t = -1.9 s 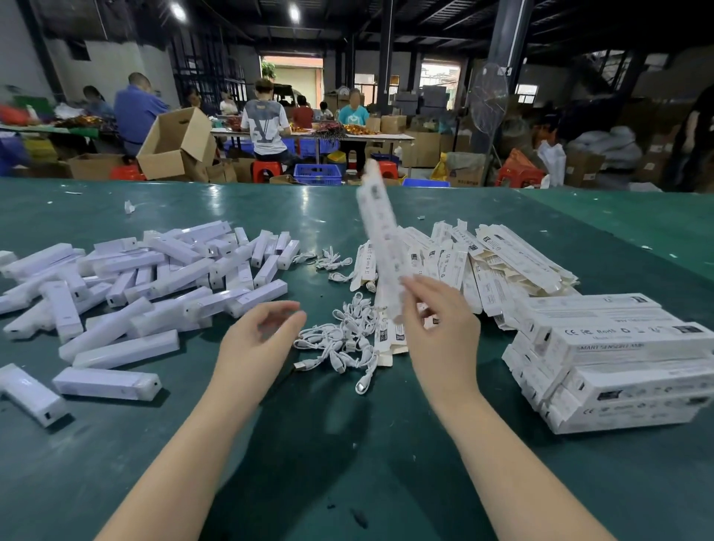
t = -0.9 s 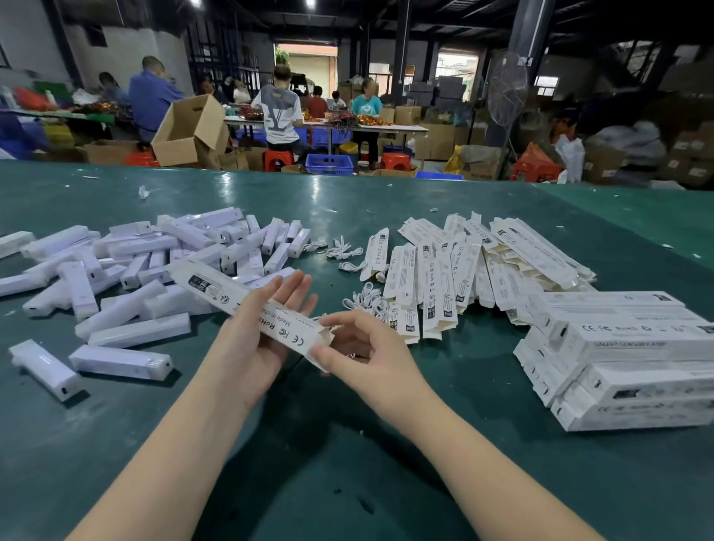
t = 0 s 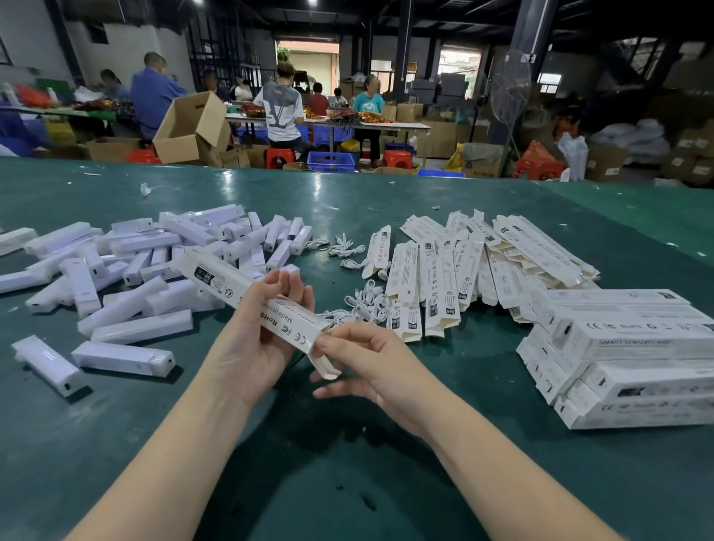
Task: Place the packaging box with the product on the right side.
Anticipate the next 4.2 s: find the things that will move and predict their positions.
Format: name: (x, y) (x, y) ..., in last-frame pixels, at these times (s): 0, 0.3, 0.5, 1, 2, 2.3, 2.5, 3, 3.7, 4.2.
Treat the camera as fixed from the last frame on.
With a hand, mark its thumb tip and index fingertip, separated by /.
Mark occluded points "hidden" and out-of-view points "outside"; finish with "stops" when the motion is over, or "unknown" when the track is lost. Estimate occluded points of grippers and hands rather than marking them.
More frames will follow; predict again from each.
white printed packaging box: (257, 303) (254, 305) (253, 305) (268, 306) (274, 308) (275, 307) (274, 306) (273, 309) (283, 310) (280, 310)
left hand: (289, 280)/(285, 271) (273, 286)/(275, 267) (277, 290)/(280, 267) (291, 298)/(299, 267) (295, 306)/(303, 274) (295, 310)/(306, 275) (300, 311)/(310, 275) (295, 301)/(306, 270) (306, 315)/(325, 285) (291, 321)/(267, 319)
right hand: (312, 344)/(313, 352) (307, 356)/(299, 348) (310, 342)/(320, 337) (315, 371)/(306, 341) (307, 377)/(313, 349) (307, 387)/(311, 351) (310, 389)/(311, 353) (294, 361)/(333, 331) (282, 392)/(316, 326) (362, 311)/(355, 305)

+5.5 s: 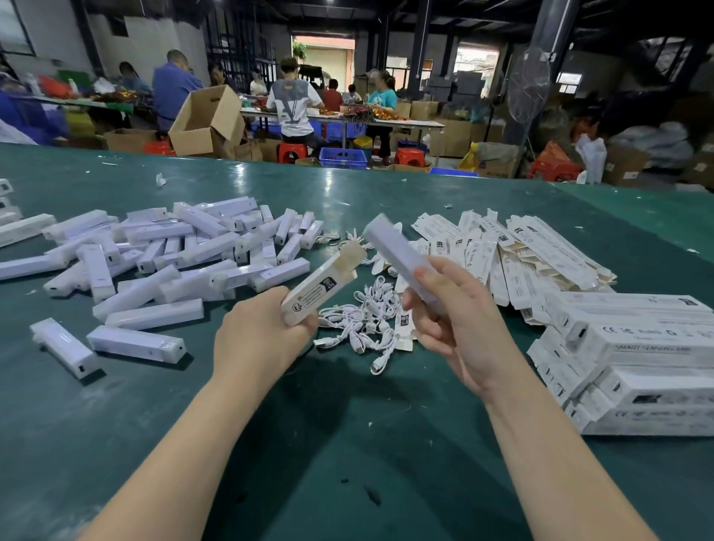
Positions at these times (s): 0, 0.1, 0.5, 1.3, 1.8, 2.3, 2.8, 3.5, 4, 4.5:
white printed packaging box: (299, 303) (298, 307) (305, 316) (275, 286) (314, 299) (313, 303) (311, 315) (313, 322) (309, 318) (317, 317)
white bar lamp: (406, 263) (398, 283) (409, 300) hidden hidden hidden hidden hidden hidden hidden
coiled white cable: (383, 356) (383, 356) (383, 356) (384, 354) (392, 333) (383, 309) (361, 323) (356, 326) (364, 308) (390, 288)
left hand: (308, 307)/(292, 318) (308, 310)/(290, 324) (310, 317)/(293, 322) (309, 270)/(302, 301) (329, 299)/(308, 316) (346, 296)/(337, 308) (351, 312)/(354, 312) (352, 326)/(356, 325) (355, 313)/(355, 309) (323, 318)/(320, 322)
right hand: (415, 270)/(403, 265) (407, 275)/(396, 292) (412, 285)/(418, 300) (403, 347)/(372, 333) (379, 334)/(375, 331) (377, 297)/(379, 290) (336, 348)/(340, 277) (350, 348)/(336, 297) (347, 322)/(363, 310) (383, 296)/(399, 280)

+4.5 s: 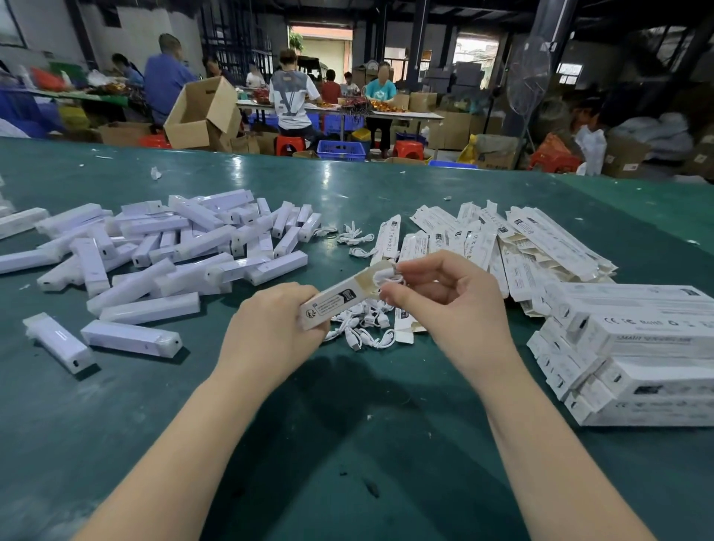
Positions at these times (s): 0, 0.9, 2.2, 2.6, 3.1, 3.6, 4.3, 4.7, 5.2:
left hand: (320, 312)/(317, 316) (330, 326)/(321, 329) (332, 319)/(324, 319) (332, 322)/(323, 331) (319, 313)/(310, 325) (333, 320)/(329, 332) (326, 315)/(317, 327) (331, 316)/(315, 327) (333, 318)/(323, 326)
right hand: (381, 290)/(397, 273) (382, 304)/(385, 284) (382, 317)/(359, 309) (378, 291)/(371, 280) (373, 296)/(360, 268) (386, 301)/(366, 285) (368, 297)/(353, 275) (367, 279)/(370, 270) (376, 277)/(375, 279)

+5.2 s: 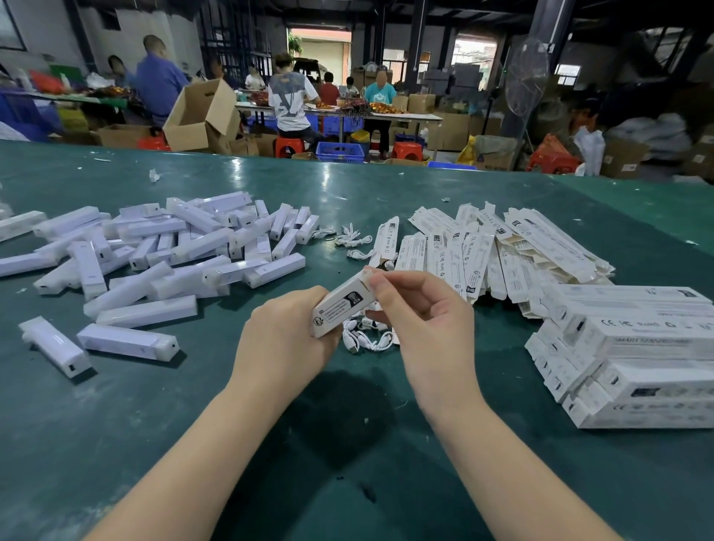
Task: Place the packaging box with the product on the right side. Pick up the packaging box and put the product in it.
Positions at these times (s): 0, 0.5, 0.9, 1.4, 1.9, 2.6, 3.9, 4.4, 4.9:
white printed packaging box: (320, 316) (322, 314) (335, 310) (354, 324) (673, 309) outside (689, 339) stops
white printed packaging box: (446, 264) (446, 264) (446, 264) (446, 264) (446, 264) (446, 264) (446, 268) (392, 244) (304, 299)
left hand: (330, 320)/(320, 329) (331, 315)/(323, 320) (352, 313)/(346, 296) (366, 343)/(360, 335) (391, 335)/(400, 295) (390, 341)/(402, 326) (291, 312)/(287, 293) (338, 288)/(342, 284) (311, 265)/(320, 266)
right hand: (372, 279)/(372, 281) (376, 297)/(362, 288) (390, 275)/(393, 266) (375, 317)/(346, 278) (686, 335)/(671, 289) (713, 390)/(709, 360) (438, 308)/(440, 294) (429, 280)/(423, 261) (338, 328)/(330, 335)

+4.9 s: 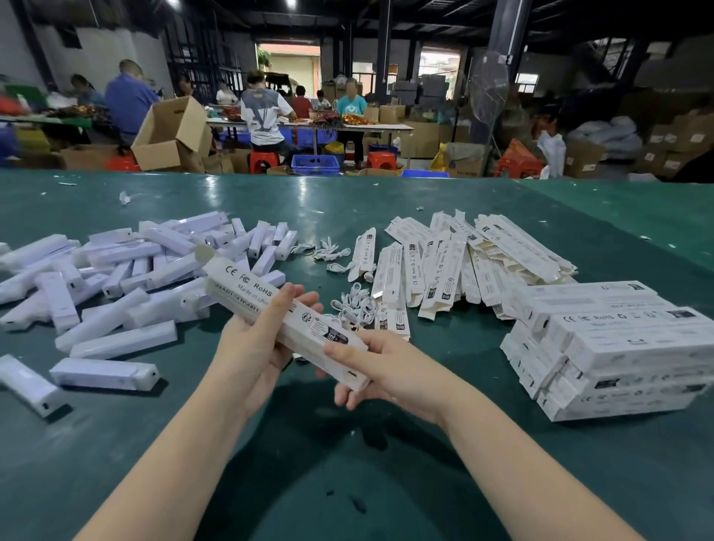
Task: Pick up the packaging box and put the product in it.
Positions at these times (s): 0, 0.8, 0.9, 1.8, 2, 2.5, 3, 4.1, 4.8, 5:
white printed packaging box: (284, 319) (367, 270) (368, 267) (302, 287) (277, 293) (266, 294) (265, 302) (254, 320) stops
white bar lamp: (105, 374) (104, 371) (138, 352) hidden hidden hidden hidden hidden hidden hidden
white bar lamp: (124, 341) (124, 341) (145, 330) (158, 326) stops
left hand: (290, 286)/(299, 285) (183, 368)/(182, 355) (196, 360)/(196, 347) (316, 296)/(321, 292) (301, 287)/(298, 290) (295, 284)/(297, 282) (294, 278)/(295, 271) (276, 291)/(266, 295) (282, 290)/(273, 295) (284, 292)/(278, 297)
right hand: (320, 346)/(313, 352) (381, 298)/(385, 296) (382, 295)/(383, 295) (362, 294)/(343, 359) (360, 289)/(317, 346) (345, 317)/(332, 343) (337, 324)/(318, 339) (307, 360)/(310, 371) (325, 345)/(330, 335) (315, 342)/(318, 331)

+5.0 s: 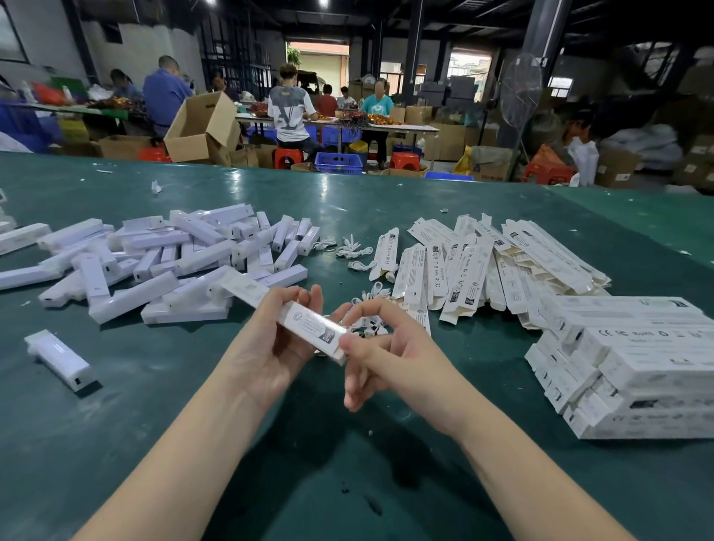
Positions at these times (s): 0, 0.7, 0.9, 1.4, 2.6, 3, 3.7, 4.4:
white printed packaging box: (283, 312) (265, 283) (278, 324) (269, 293) (312, 325) (304, 328) (318, 314) (309, 322)
white bar lamp: hidden (286, 322) (284, 313) (291, 300) (436, 280) (422, 295) hidden hidden
coiled white cable: hidden hidden hidden hidden (380, 354) (380, 354) (380, 354) (360, 318)
left hand: (309, 288)/(303, 292) (276, 294)/(262, 309) (306, 329)/(268, 334) (277, 304)/(259, 318) (347, 330)/(314, 327) (346, 327)/(316, 320) (345, 312)/(316, 323) (353, 305)/(344, 310)
right hand: (340, 340)/(343, 329) (387, 302)/(354, 303) (382, 301)/(358, 306) (364, 321)/(362, 313) (442, 267)/(468, 253) (421, 277)/(444, 274) (387, 301)/(379, 275) (352, 333)/(358, 327)

